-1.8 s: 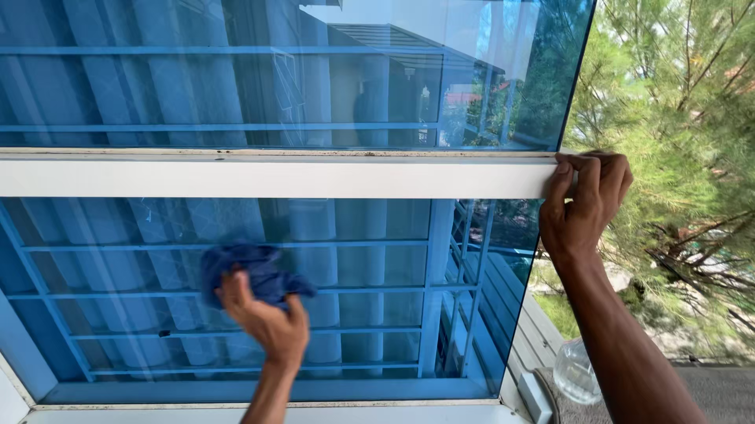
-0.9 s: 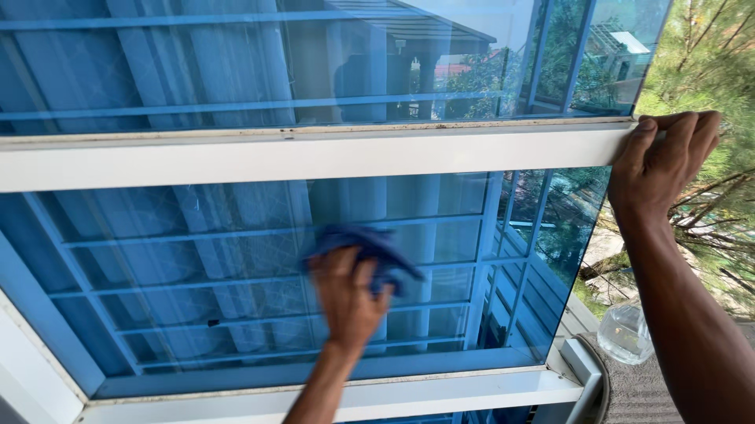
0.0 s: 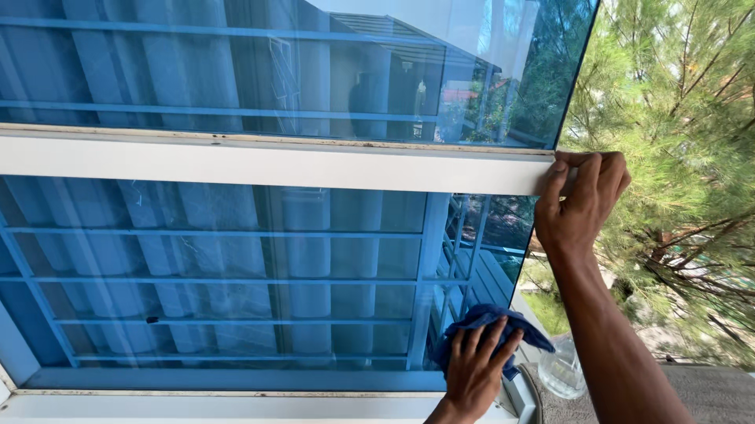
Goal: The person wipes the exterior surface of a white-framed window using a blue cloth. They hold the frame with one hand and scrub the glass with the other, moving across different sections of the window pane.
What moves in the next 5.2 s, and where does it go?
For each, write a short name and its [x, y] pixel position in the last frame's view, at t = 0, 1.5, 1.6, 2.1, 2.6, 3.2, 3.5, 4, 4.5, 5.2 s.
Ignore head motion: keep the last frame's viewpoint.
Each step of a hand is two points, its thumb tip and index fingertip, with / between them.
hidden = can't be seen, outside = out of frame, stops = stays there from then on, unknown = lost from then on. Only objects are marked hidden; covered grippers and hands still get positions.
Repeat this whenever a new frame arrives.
blue cloth: [490, 331] [428, 359] [385, 368] [375, 376] [468, 385] [219, 377] [365, 368] [431, 359] [254, 354] [446, 337]
left hand: [502, 359]/[519, 332] [429, 386]/[442, 362] [386, 392]/[397, 369] [390, 401]/[379, 369] [473, 406]/[480, 383] [241, 383]/[208, 373] [381, 378]/[354, 362] [441, 384]/[421, 355] [276, 361]/[235, 352] [457, 372]/[462, 333]
right hand: [563, 169]/[564, 170] [559, 169]/[557, 168] [559, 170]/[557, 169] [561, 175]/[562, 171] [550, 171]/[550, 165] [562, 182]/[562, 178] [561, 180]/[561, 174] [555, 184]/[547, 169] [559, 185]/[557, 179] [548, 176]/[551, 168]

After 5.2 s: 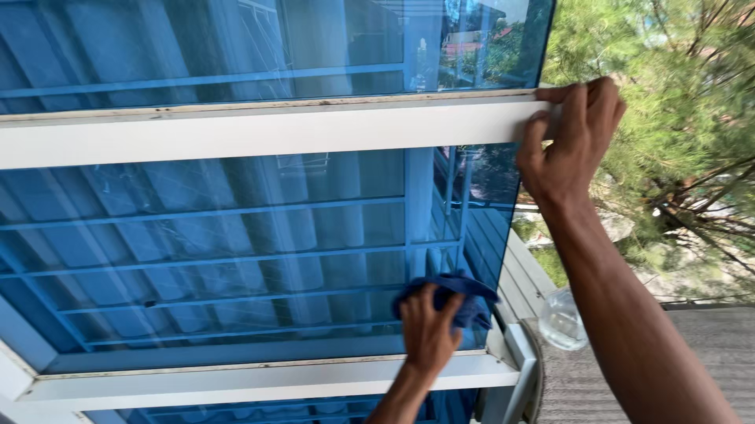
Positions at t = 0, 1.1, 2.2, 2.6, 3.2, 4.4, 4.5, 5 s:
blue cloth: [446, 298] [492, 282] [464, 268] [463, 261] [261, 263] [200, 266] [223, 267] [475, 236]
left hand: [458, 332]/[461, 293] [514, 299]/[534, 271] [493, 289]/[489, 250] [476, 286]/[475, 255] [290, 265]/[244, 258] [225, 265]/[185, 264] [246, 264]/[203, 267] [503, 263]/[504, 225]
right hand: [544, 119]/[547, 109] [555, 118]/[554, 109] [541, 121]/[545, 116] [553, 120]/[544, 111] [553, 120]/[557, 127] [564, 127]/[553, 128] [561, 123]/[558, 130] [552, 115]/[547, 113]

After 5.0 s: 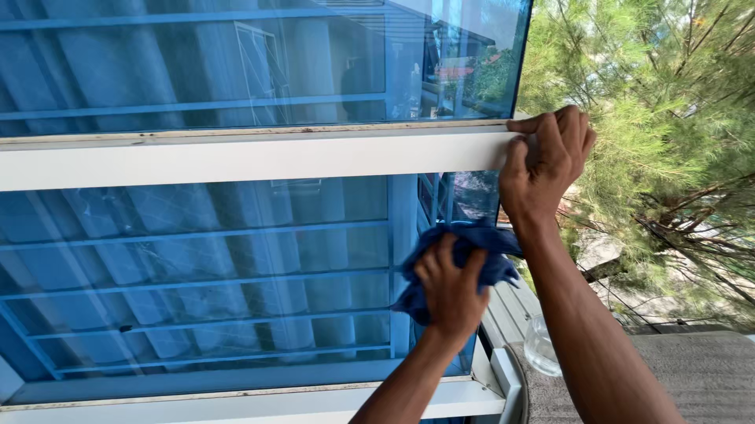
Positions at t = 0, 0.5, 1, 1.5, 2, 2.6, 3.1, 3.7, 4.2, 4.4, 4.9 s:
blue cloth: [458, 261] [379, 266] [253, 279] [473, 262] [316, 256] [374, 253] [475, 253] [185, 273] [425, 229] [470, 222] [230, 226]
left hand: [486, 288]/[485, 251] [392, 299]/[387, 263] [280, 287]/[228, 271] [516, 286]/[524, 244] [341, 273]/[302, 241] [417, 271]/[394, 239] [491, 268]/[516, 233] [212, 284]/[177, 248] [472, 241]/[469, 205] [520, 237]/[531, 213] [256, 236]/[232, 208]
right hand: [522, 147]/[517, 145] [523, 151]/[518, 150] [522, 152]/[527, 154] [511, 145]/[510, 142] [522, 154]/[519, 152] [527, 147]/[528, 151] [517, 153]/[511, 139] [529, 156]/[528, 157] [514, 156]/[524, 148] [515, 163]/[515, 139] [526, 150]/[526, 149]

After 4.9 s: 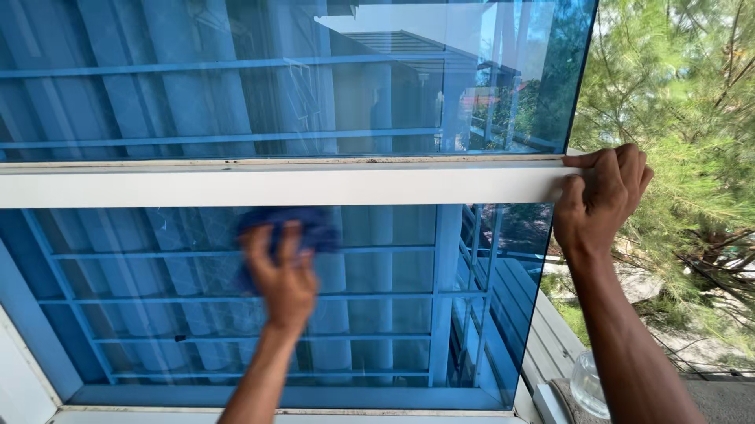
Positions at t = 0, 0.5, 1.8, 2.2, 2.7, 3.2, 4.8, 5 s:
blue cloth: [287, 238] [407, 247] [395, 241] [503, 237] [248, 236] [299, 246] [239, 239] [323, 244]
left hand: [308, 248]/[291, 222] [438, 255]/[438, 228] [423, 247]/[423, 221] [541, 250]/[563, 229] [257, 244]/[246, 220] [324, 257]/[317, 233] [269, 237]/[247, 215] [346, 259]/[342, 234]
right hand: [574, 180]/[574, 178] [583, 176]/[571, 174] [574, 175]/[568, 174] [572, 184]/[560, 164] [587, 182]/[580, 185] [607, 182]/[601, 195] [533, 193]/[536, 181] [465, 199]/[468, 191]

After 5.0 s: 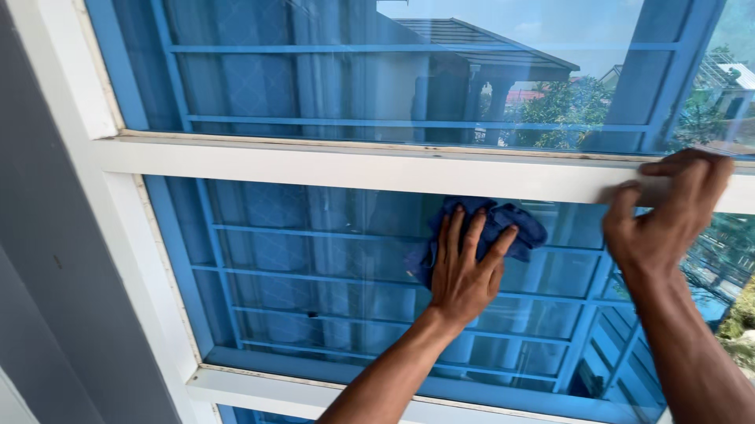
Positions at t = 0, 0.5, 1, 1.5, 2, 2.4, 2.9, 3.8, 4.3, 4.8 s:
blue cloth: [477, 236] [234, 224] [466, 249] [367, 253] [331, 272] [509, 288] [305, 289] [401, 333] [353, 338] [470, 353]
left hand: [496, 252]/[508, 227] [260, 234]/[233, 216] [499, 268]/[502, 239] [388, 272]/[381, 253] [357, 284]/[342, 263] [527, 307]/[549, 287] [328, 297]/[308, 281] [409, 350]/[423, 335] [378, 349]/[373, 333] [474, 373]/[499, 366]
right hand: [655, 195]/[665, 187] [671, 194]/[662, 183] [636, 179]/[636, 186] [637, 182]/[640, 184] [578, 195]/[601, 165] [555, 200]/[586, 154] [561, 199]/[593, 161] stops

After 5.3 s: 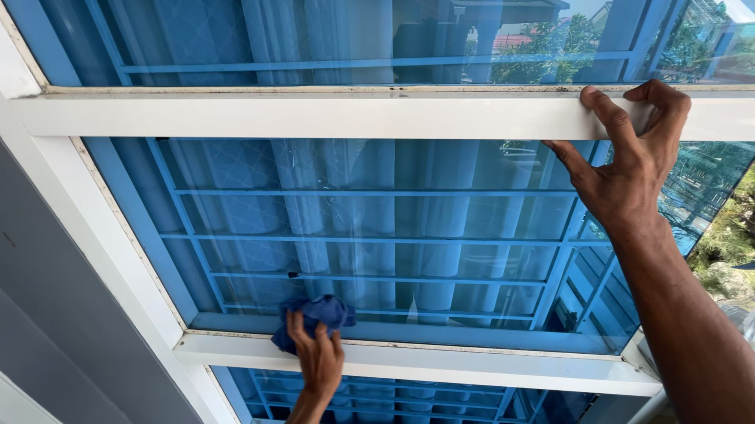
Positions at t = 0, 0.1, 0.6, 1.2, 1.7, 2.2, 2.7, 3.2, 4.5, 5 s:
blue cloth: [314, 319] [343, 324] [415, 339] [240, 332] [405, 313] [319, 332] [274, 321] [229, 321] [245, 293] [320, 251]
left hand: [341, 330]/[329, 317] [371, 336]/[363, 325] [436, 355]/[435, 339] [269, 339]/[247, 318] [419, 334]/[421, 307] [340, 347]/[337, 326] [302, 320]/[279, 303] [263, 335]/[239, 309] [277, 273]/[267, 264] [354, 262]/[349, 245]
right hand: [553, 150]/[588, 103] [552, 149]/[586, 102] [551, 150]/[584, 102] [581, 156]/[613, 117] [590, 164]/[622, 131] [587, 158]/[605, 124] [515, 144]/[537, 108] [425, 133]/[429, 112] [414, 132]/[415, 113] [404, 126]/[407, 111]

